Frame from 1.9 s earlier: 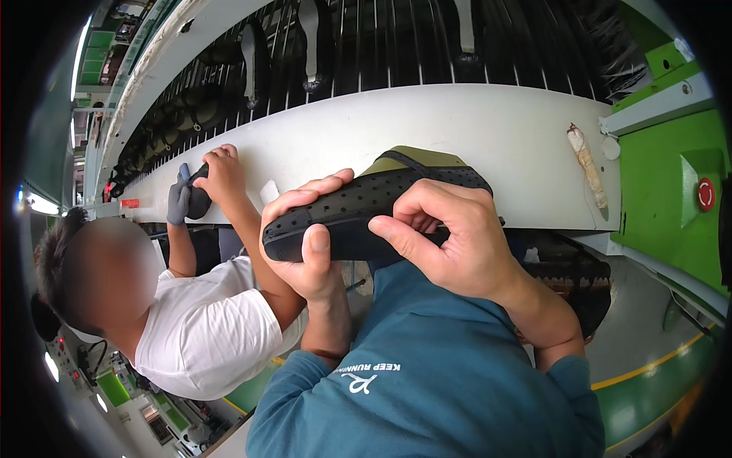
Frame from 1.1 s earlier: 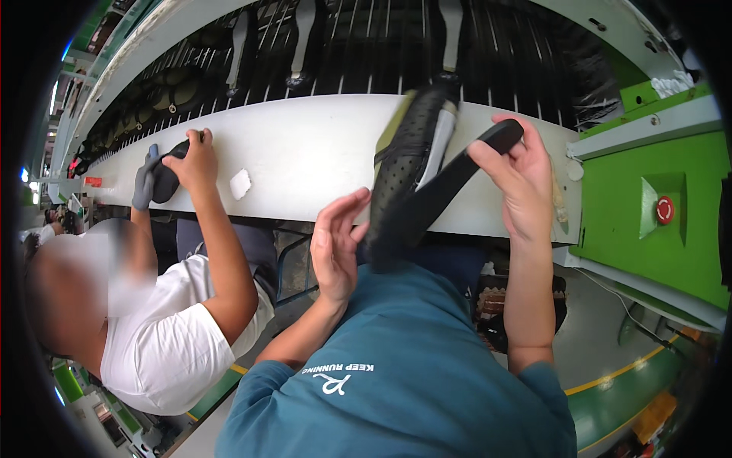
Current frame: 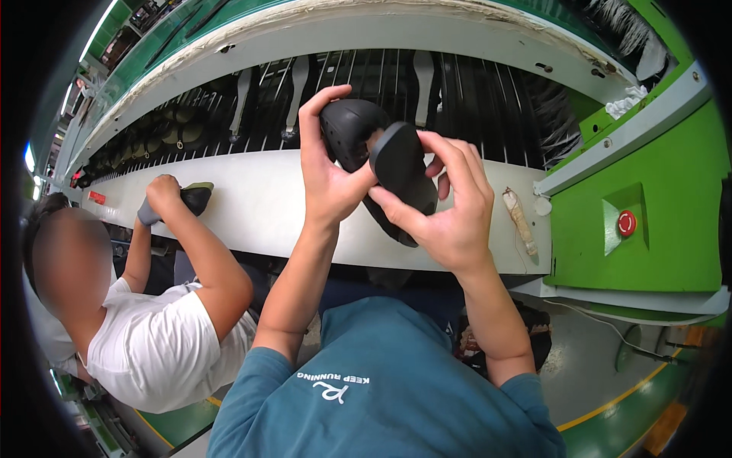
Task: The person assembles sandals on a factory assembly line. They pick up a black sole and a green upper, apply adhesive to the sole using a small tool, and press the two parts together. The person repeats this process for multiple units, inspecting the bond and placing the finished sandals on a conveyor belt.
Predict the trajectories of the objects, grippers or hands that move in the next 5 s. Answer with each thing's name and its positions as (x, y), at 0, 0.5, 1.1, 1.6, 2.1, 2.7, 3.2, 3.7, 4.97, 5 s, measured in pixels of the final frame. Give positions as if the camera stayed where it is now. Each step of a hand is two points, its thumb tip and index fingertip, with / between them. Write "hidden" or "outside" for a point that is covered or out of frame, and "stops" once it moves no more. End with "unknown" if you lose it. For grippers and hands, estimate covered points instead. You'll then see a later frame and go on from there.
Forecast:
green and black dotted shoe upper on a last: (357, 143) (350, 136) (346, 135) (348, 133) (339, 129) (341, 165) (346, 184) (347, 213) (375, 230) (375, 229)
black sole: (403, 181) (393, 169) (393, 169) (395, 166) (386, 171) (389, 194) (395, 225) (370, 232) (383, 256) (383, 256)
left hand: (389, 146)/(346, 87) (298, 118)/(342, 91) (304, 115)/(345, 90) (311, 111)/(347, 91) (336, 134)/(339, 101) (357, 183)/(328, 123) (370, 222)/(334, 139) (335, 235)/(321, 193) (356, 251)/(335, 238) (357, 252)/(333, 239)
right hand: (382, 194)/(417, 136) (369, 177)/(399, 129) (373, 176)/(400, 128) (373, 172)/(401, 125) (368, 181)/(394, 133) (373, 206)/(392, 153) (375, 205)/(393, 175) (365, 222)/(374, 204) (402, 247)/(419, 219) (401, 248)/(418, 219)

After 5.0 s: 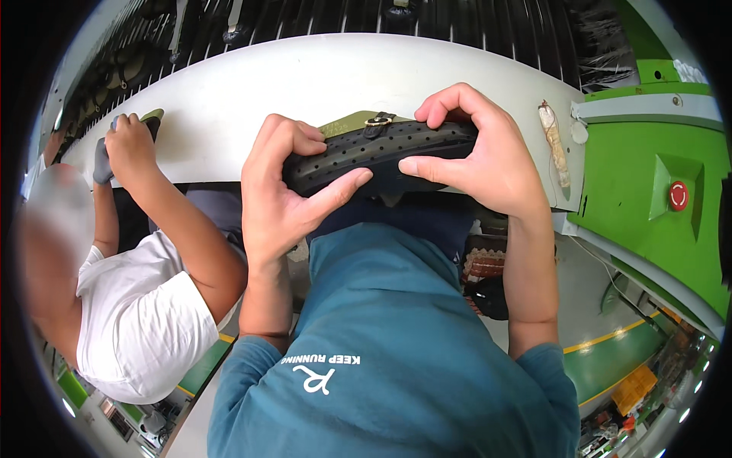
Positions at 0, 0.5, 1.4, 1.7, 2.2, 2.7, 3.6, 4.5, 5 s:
green and black dotted shoe upper on a last: (375, 140) (403, 145) (455, 59) (418, 87) (425, 80) (438, 83) (485, 102) (490, 119) hidden
black sole: (387, 177) (407, 182) (434, 126) (407, 119) (410, 123) (412, 126) (466, 135) (477, 156) hidden
left hand: (348, 172)/(314, 157) (382, 186)/(340, 156) (438, 156)/(413, 55) (371, 120)/(350, 85) (395, 109)/(382, 76) (383, 102)/(367, 91) (447, 134)/(456, 90) (454, 150)/(455, 61) (293, 49)/(275, 35)
right hand: (413, 167)/(438, 126) (437, 158)/(448, 119) (461, 64)/outside (440, 114)/(468, 34) (447, 113)/(470, 105) (441, 105)/(464, 101) (484, 142)/(513, 69) (490, 157)/(535, 93) unknown

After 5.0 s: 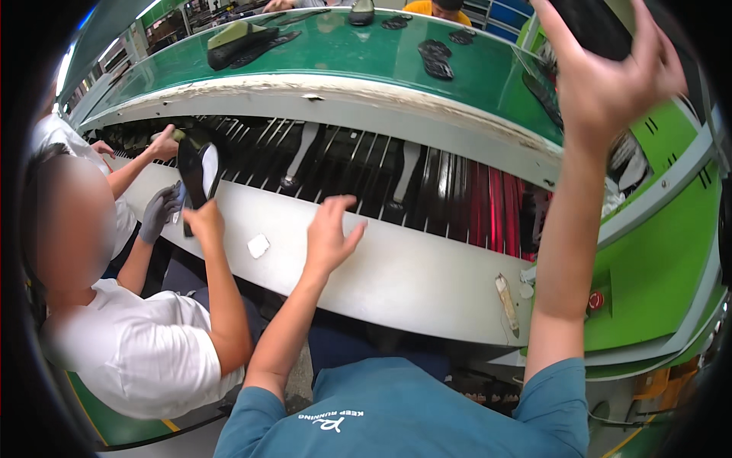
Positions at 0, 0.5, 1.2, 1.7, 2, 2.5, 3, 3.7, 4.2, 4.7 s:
green and black dotted shoe upper on a last: (589, 21) (340, 25) (363, 31) stops
black sole: (600, 34) (340, 40) (358, 42) stops
black sole: (268, 47) (268, 47) (283, 38) (488, 189) (441, 258) (430, 269) (420, 268) (455, 265) (507, 296) (496, 302)
green and black dotted shoe upper on a last: (301, 156) (301, 156) (301, 156) (301, 156) (301, 156) (301, 156) (323, 178) (370, 225) (436, 283) (447, 270)
left hand: (361, 221)/(354, 207) (361, 231)/(357, 223) (262, 52)/(247, 53) (417, 256)/(422, 245) (397, 181)/(470, 197) (411, 172)/(419, 184) (319, 147)/(303, 121) (391, 215)/(367, 183) (488, 298)/(461, 248) (489, 263)/(491, 233)
right hand: (542, 4)/outside (365, 33)/(353, 23) (493, 120)/(489, 101) (487, 196)/(473, 176) (444, 281)/(437, 260) (434, 266)/(428, 257) (425, 265)/(424, 258) (459, 266)/(453, 258) (509, 301)/(510, 282) (504, 317)/(498, 287)

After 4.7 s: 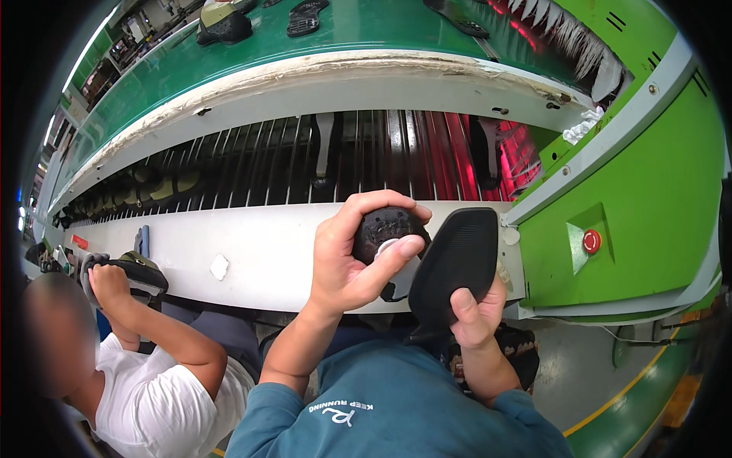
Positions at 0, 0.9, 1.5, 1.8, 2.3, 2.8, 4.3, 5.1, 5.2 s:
black sole: (453, 273) (416, 285) (399, 281) (397, 282) (396, 284) (437, 243) (427, 294) stops
green and black dotted shoe upper on a last: (389, 246) (387, 231) (381, 224) (378, 224) (378, 227) (375, 251) (407, 254) (419, 222) (430, 218)
small tool with tape-wrapped handle: (492, 257) (492, 257) (492, 257) (492, 257) (492, 257) (492, 257) (547, 205) (496, 151) (490, 145)
left hand: (417, 238)/(408, 200) (356, 218)/(407, 189) (396, 249)/(405, 189) (391, 247)/(403, 193) (393, 249)/(402, 199) (362, 224)/(377, 189) (434, 255)/(434, 216) (435, 222)/(433, 190) (446, 221)/(440, 192)
right hand: (458, 296)/(448, 257) (425, 288)/(419, 275) (415, 274)/(417, 285) (413, 274)/(415, 285) (413, 278)/(416, 288) (451, 212)/(442, 216) (668, 194)/(593, 203) (618, 94)/(516, 109) (599, 88)/(501, 111)

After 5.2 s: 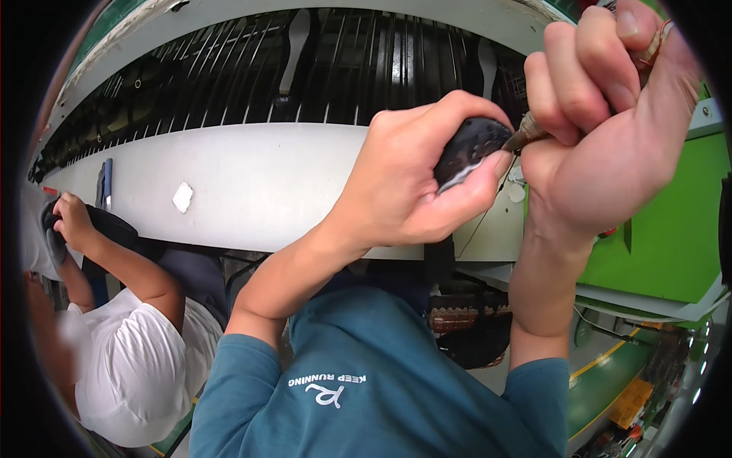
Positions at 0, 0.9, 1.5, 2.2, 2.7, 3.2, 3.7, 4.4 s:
black sole: (439, 254) (439, 254) (439, 254) (439, 254) (439, 254) (439, 254) (489, 190) (431, 229)
green and black dotted shoe upper on a last: (469, 155) (461, 196) (446, 168) (448, 180) (437, 185) (438, 201) (421, 188) (422, 158)
small tool with tape-wrapped handle: (583, 94) (650, 153) (556, 49) (595, 91) (529, 190) (510, 214) (514, 214) (528, 214)
left hand: (500, 161)/(501, 126) (510, 174)/(511, 131) (463, 146)/(480, 105) (457, 142)/(473, 108) (438, 131)/(470, 102) (466, 170)/(473, 137) (440, 152)/(443, 116) (306, 153)/(454, 120)

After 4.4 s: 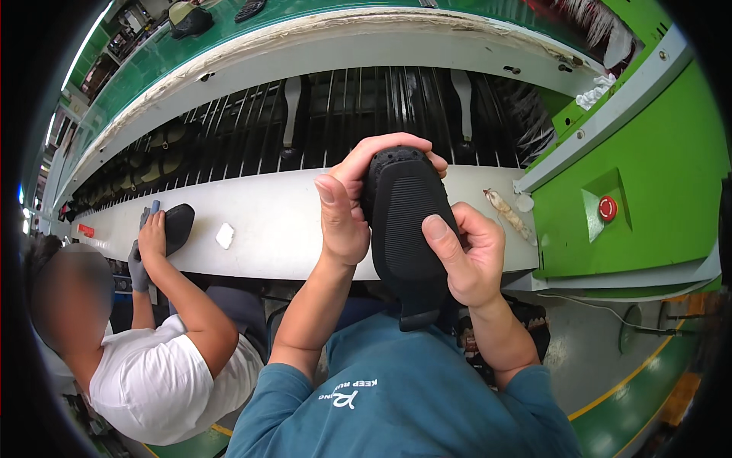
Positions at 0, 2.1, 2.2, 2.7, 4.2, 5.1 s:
black sole: (412, 238) (409, 260) (409, 261) (405, 260) (426, 185) (342, 270)
green and black dotted shoe upper on a last: (389, 177) (394, 202) (391, 204) (389, 202) (401, 192) (338, 239)
left hand: (291, 183)/(423, 142) (403, 215)/(422, 175) (406, 218)/(422, 184) (421, 211)/(428, 180) (397, 151)/(408, 121) (315, 260)/(318, 220)
right hand: (429, 222)/(428, 242) (419, 250)/(430, 263) (419, 253)/(432, 266) (418, 247)/(431, 258) (405, 175)/(427, 169) (355, 258)/(378, 248)

